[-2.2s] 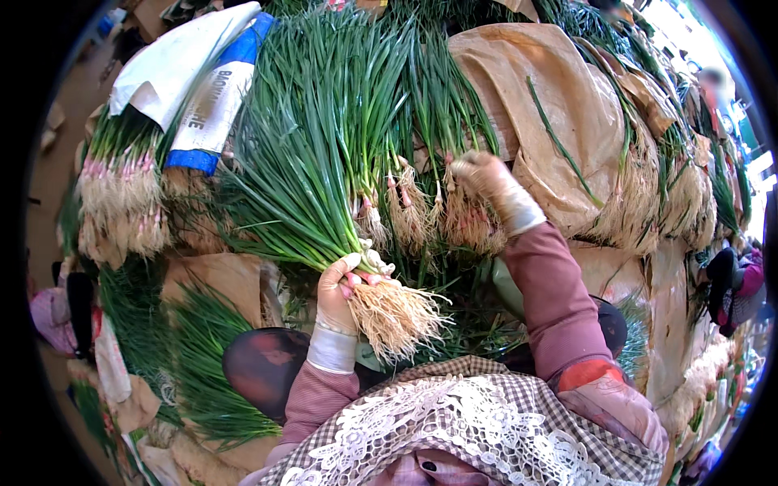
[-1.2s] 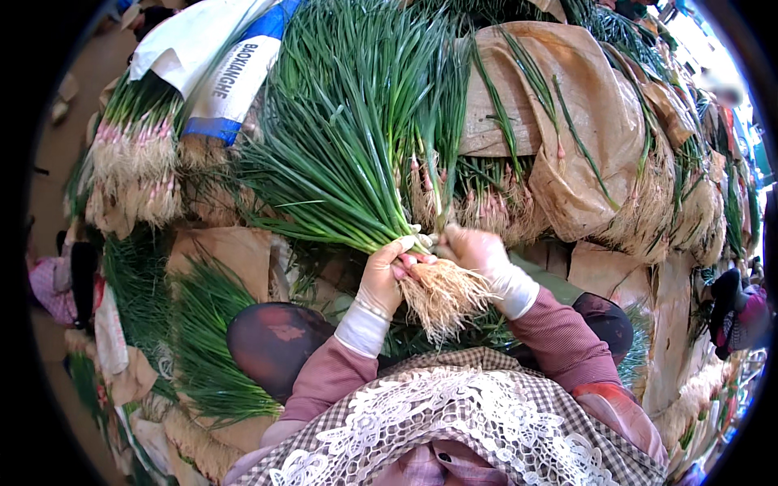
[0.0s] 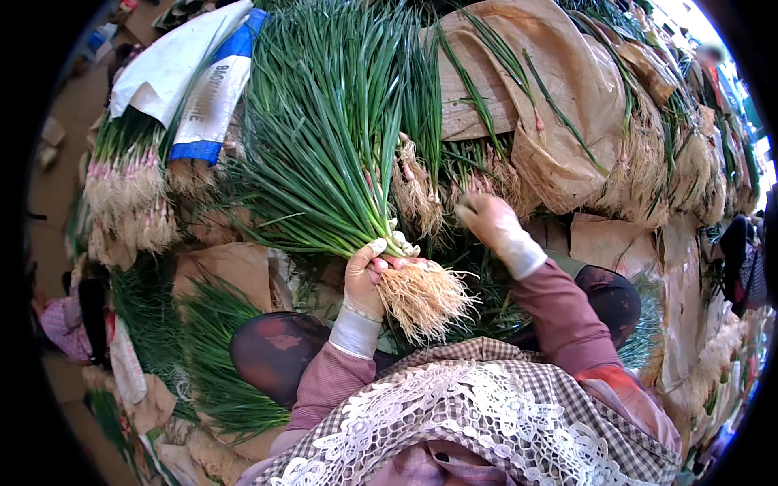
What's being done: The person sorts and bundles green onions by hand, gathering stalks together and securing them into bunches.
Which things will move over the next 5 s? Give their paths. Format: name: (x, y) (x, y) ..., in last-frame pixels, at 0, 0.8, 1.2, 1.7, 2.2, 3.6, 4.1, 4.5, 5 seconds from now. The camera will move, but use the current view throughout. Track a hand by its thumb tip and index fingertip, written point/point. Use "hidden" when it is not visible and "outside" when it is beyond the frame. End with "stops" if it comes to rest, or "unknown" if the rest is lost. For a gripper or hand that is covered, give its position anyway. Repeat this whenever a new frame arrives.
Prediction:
large bunch of green onions: (343, 204) (323, 209) (324, 198) (341, 203) (341, 209) (353, 207) (340, 199) (338, 196) (358, 202)
left hand: (372, 244)/(391, 226) (354, 243)/(373, 223) (356, 237)/(373, 224) (379, 241)/(390, 254) (366, 245)/(389, 230) (383, 247)/(397, 253) (374, 240)/(392, 213) (366, 237)/(392, 221) (384, 246)/(388, 258)
right hand: (456, 214)/(464, 205) (500, 120)/(506, 110) (441, 133)/(450, 133) (417, 251)/(414, 234) (415, 225)/(410, 232) (412, 205)/(401, 222) (433, 193)/(443, 183) (458, 171)/(457, 175) (407, 206)/(397, 198)

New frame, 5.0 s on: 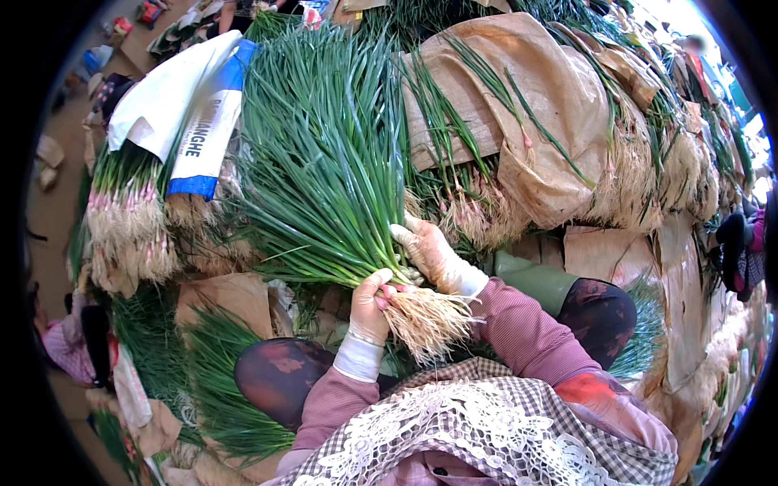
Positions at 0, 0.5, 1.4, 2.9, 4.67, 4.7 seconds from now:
left hand: (377, 275)/(382, 286) (367, 268)/(386, 261) (371, 268)/(391, 263) (373, 272)/(388, 282) (376, 272)/(399, 257) (378, 271)/(400, 259)
right hand: (397, 235)/(387, 227) (444, 291)/(443, 288) (420, 259)/(427, 259) (409, 231)/(406, 237) (467, 204)/(472, 201) (459, 213)/(463, 212)

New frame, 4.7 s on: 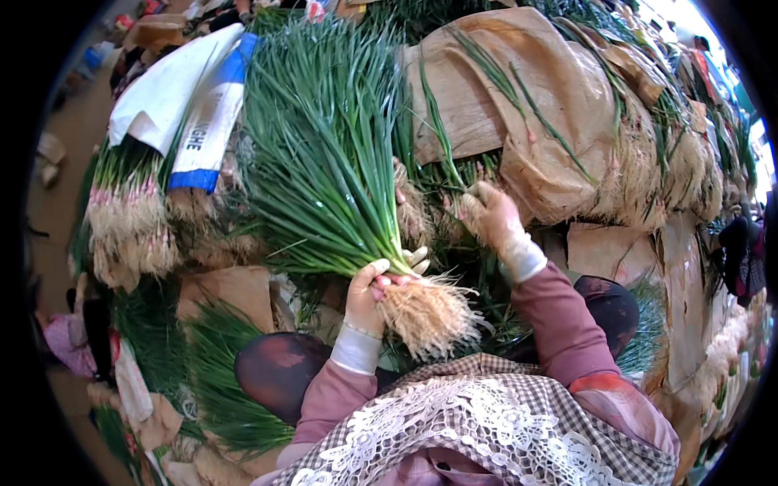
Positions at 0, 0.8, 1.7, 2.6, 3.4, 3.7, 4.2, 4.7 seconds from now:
large bunch of green onions: (350, 221) (347, 219) (350, 219) (356, 228) (342, 207) (357, 201) (359, 231) (353, 232)
few thin green onion stalks: (498, 79) (498, 79) (454, 130) (410, 178) (704, 251) (651, 340) hidden hidden
left hand: (380, 265)/(402, 253) (373, 268)/(395, 263) (375, 262)/(397, 257) (376, 266)/(378, 285) (361, 255)/(388, 259) (369, 256)/(394, 260) (389, 264)/(395, 270) (391, 273)/(406, 251)
right hand: (462, 208)/(466, 207) (421, 235)/(414, 244) (457, 231)/(461, 225) (413, 224)/(398, 241) (689, 263)/(683, 255) (638, 341)/(635, 339) (521, 232)/(508, 222) (636, 227)/(635, 214)

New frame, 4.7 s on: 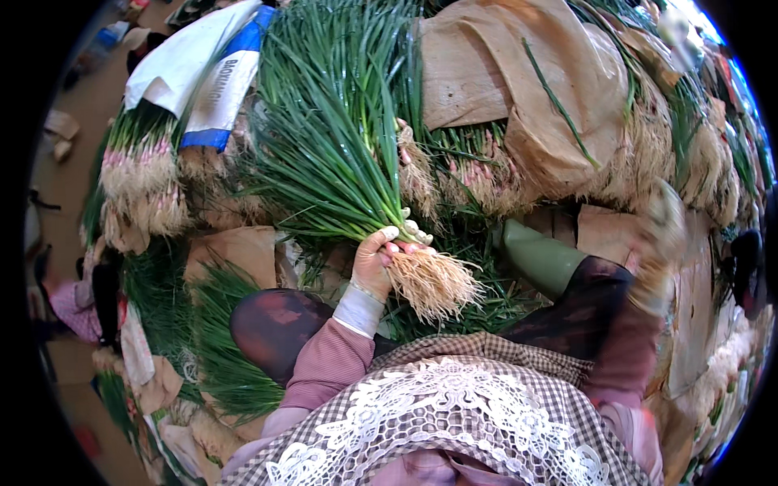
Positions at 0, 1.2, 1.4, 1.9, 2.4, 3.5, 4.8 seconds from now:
large bunch of green onions: (355, 188) (304, 229) (240, 293) (171, 448) (254, 354) (167, 307) (167, 307)
left hand: (391, 232)/(408, 211) (390, 233)/(394, 250) (332, 255)/(357, 261) (185, 388)/(187, 360) (275, 381)/(279, 382) (365, 220)/(377, 212) (389, 202)/(411, 199)
right hand: (647, 209)/(647, 197) (558, 180)/(554, 179) (532, 211)/(530, 204) (499, 185)/(494, 187) (482, 219)/(482, 220) (469, 117)/(475, 88) (411, 207)/(412, 212)

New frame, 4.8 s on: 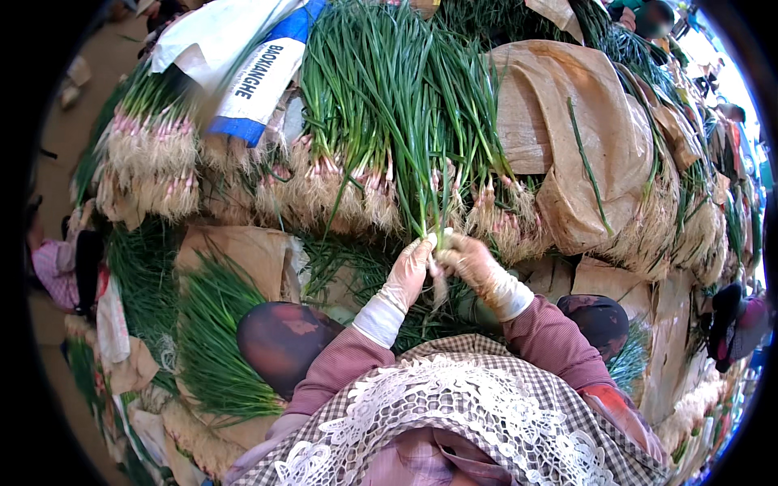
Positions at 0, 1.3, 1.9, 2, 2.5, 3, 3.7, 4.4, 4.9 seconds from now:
small bunch of green onions: (423, 200) (415, 203) (422, 210) (421, 208) (415, 203) (435, 193) (387, 193) (401, 219) (386, 224)
left hand: (425, 237)/(444, 236) (427, 238)/(431, 240) (434, 247)/(439, 252) (433, 247)/(437, 252) (427, 240)/(438, 244) (421, 237)/(446, 260) (390, 225)/(415, 238) (401, 231)/(420, 233) (380, 244)/(406, 259)
right hand: (445, 245)/(445, 249) (436, 305)/(440, 300) (439, 246)/(436, 252) (434, 229)/(437, 232) (452, 199)/(445, 196) (459, 201)/(447, 211) (423, 299)/(427, 288) (429, 243)/(430, 250) (416, 196)/(410, 191)

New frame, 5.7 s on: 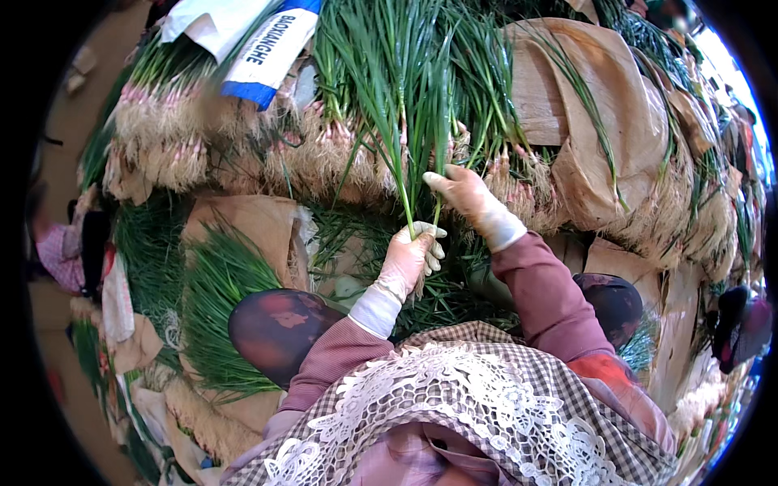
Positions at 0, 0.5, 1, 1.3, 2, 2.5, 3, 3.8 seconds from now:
small bunch of green onions: (413, 194) (398, 184) (383, 179) (406, 191) (400, 180) (348, 177) (288, 171) (326, 163)
handful of unsorted green onions: hidden hidden hidden hidden hidden (447, 127) (480, 111) (415, 76)
left hand: (428, 227)/(440, 232) (407, 210)/(428, 226) (394, 200)/(415, 209) (405, 209)/(423, 215) (391, 200)/(410, 221) (343, 195)/(373, 193) (300, 208)/(329, 211) (338, 189)/(363, 193)
right hand: (429, 179)/(438, 187) (468, 153)/(470, 158) (462, 175)/(475, 177) (435, 228)/(430, 248) (488, 130)/(479, 127) (465, 221)/(474, 216) (480, 129)/(474, 132) (414, 146)/(415, 141)

